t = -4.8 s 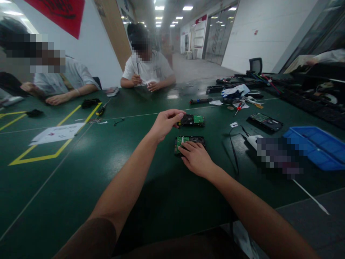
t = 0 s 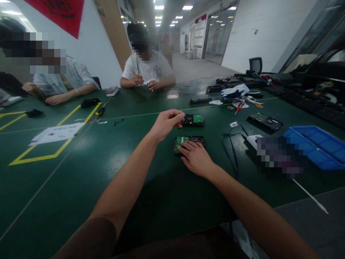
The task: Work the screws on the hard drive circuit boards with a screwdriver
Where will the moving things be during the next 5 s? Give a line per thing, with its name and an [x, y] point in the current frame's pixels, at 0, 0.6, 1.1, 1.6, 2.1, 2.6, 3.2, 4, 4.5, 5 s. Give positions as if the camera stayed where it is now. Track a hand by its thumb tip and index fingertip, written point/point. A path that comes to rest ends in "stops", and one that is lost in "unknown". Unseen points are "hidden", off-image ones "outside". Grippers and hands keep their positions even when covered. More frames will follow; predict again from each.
left hand: [185, 115]/[184, 117] [179, 113]/[178, 112] [179, 114]/[183, 114] [183, 114]/[183, 114] [182, 114]/[180, 114] [180, 115]/[183, 113] stops

